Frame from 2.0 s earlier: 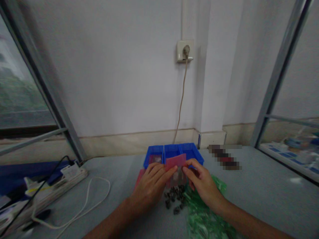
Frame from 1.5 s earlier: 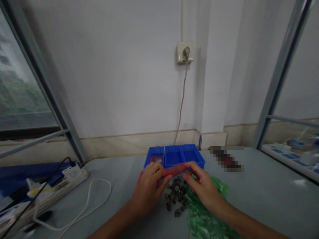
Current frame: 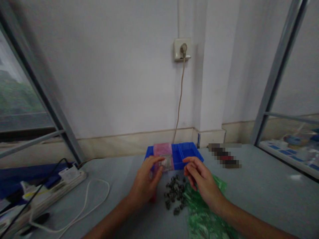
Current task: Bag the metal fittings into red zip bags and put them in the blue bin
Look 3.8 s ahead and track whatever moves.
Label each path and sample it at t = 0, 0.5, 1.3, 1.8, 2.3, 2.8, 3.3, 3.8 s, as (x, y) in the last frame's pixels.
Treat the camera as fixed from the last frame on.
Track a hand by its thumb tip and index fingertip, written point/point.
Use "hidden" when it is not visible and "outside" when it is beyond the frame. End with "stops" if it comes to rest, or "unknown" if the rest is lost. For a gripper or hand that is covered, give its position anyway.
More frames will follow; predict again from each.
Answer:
red zip bag with metal fittings: (163, 157) (153, 153) (155, 157) stops
left hand: (160, 167)/(163, 160) (148, 157)/(151, 153) (152, 160)/(155, 159) (154, 162)/(157, 162) (158, 165)/(158, 167) (162, 178)/(157, 181) (153, 179)/(158, 176) (153, 179)/(156, 183)
right hand: (186, 163)/(183, 162) (185, 163)/(184, 162) (185, 165)/(183, 164) (184, 164)/(183, 164) (183, 166)/(182, 168) stops

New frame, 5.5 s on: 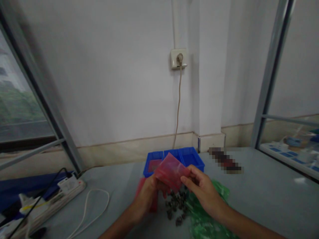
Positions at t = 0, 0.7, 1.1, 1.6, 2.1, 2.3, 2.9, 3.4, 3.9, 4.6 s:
red zip bag with metal fittings: (171, 173) (175, 180) (175, 179) (175, 177) (173, 175) (173, 175) (172, 174) (175, 179) stops
right hand: (181, 177)/(185, 182) (180, 178)/(183, 182) (182, 175)/(184, 182) (183, 172)/(184, 178) (183, 172)/(183, 177) (183, 172)/(183, 176) (182, 175)/(183, 179) (185, 180)/(188, 183) stops

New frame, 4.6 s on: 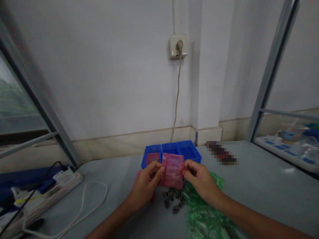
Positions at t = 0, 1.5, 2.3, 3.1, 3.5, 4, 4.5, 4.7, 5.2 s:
red zip bag with metal fittings: (172, 171) (172, 170) (170, 167) (166, 163) (165, 162) (165, 162) (166, 163) (166, 163) (169, 166)
left hand: (165, 168)/(165, 175) (165, 168)/(165, 174) (163, 165)/(163, 171) (159, 162)/(159, 168) (158, 162)/(159, 167) (158, 162)/(159, 167) (159, 162)/(159, 168) (159, 163)/(160, 168) (162, 165)/(163, 169)
right hand: (181, 172)/(184, 175) (182, 177)/(180, 172) (181, 164)/(181, 173) (181, 167)/(178, 165) (179, 170)/(176, 165) (181, 168)/(177, 166) (181, 166)/(178, 167) stops

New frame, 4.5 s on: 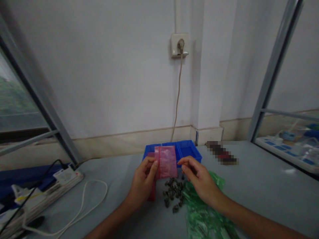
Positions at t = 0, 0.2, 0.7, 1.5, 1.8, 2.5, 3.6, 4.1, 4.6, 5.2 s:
red zip bag with metal fittings: (166, 162) (166, 163) (169, 165) (170, 166) (170, 167) (173, 167) (175, 161) (172, 164) (170, 171) (172, 174)
left hand: (159, 161)/(160, 167) (159, 162)/(160, 167) (162, 164)/(163, 169) (163, 164)/(163, 167) (164, 166)/(164, 167) (169, 172)/(170, 172) (163, 172)/(172, 165) (164, 170)/(168, 166) (161, 166)/(162, 157) (164, 175)/(170, 163)
right hand: (182, 165)/(178, 166) (182, 165)/(179, 166) (182, 165)/(179, 164) (181, 167)/(181, 164) (182, 168)/(177, 167) (182, 165)/(182, 168) (183, 163)/(182, 169) (182, 165)/(177, 169) (181, 170)/(174, 171) (180, 170)/(178, 167)

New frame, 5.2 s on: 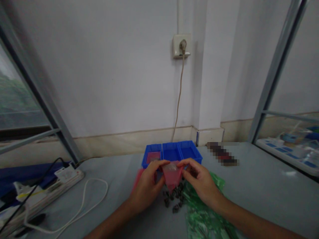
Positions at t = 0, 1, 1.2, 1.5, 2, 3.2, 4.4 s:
red zip bag with metal fittings: (172, 175) (178, 167) (179, 170) (178, 175) (166, 165) (154, 155) (154, 157)
left hand: (164, 175)/(170, 163) (168, 180)/(170, 160) (168, 185)/(171, 162) (165, 180)/(173, 165) (163, 168)/(164, 170) (149, 157)/(153, 153) (158, 180)/(155, 182)
right hand: (181, 170)/(178, 167) (185, 162)/(186, 161) (185, 161)/(188, 159) (182, 165)/(184, 165) (182, 164)/(182, 168) (182, 166)/(181, 169) (182, 167)/(180, 170)

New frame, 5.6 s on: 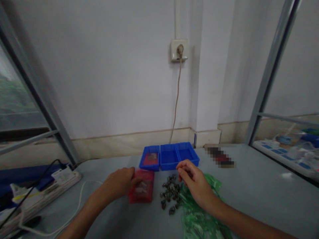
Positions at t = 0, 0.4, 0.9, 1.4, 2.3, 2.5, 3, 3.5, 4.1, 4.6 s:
red zip bag with metal fittings: (143, 186) (143, 186) (143, 186) (170, 182) (169, 172) (168, 173) (166, 176) (167, 176) (171, 171) (169, 172)
left hand: (140, 177)/(133, 183) (137, 179)/(136, 177) (140, 188)/(147, 186) (161, 165)/(165, 158) (163, 175)/(168, 172) (164, 177)/(166, 175) (165, 180)/(167, 173) (166, 182)/(168, 175) (157, 177)/(159, 164) (161, 177)/(167, 167)
right hand: (179, 169)/(177, 172) (178, 168)/(178, 171) (178, 168)/(177, 171) (174, 173)/(175, 172) (175, 172)/(174, 171) (175, 171)/(174, 176) (173, 176)/(172, 178) (173, 178)/(174, 181) (175, 173)/(173, 173) (175, 170)/(176, 161)

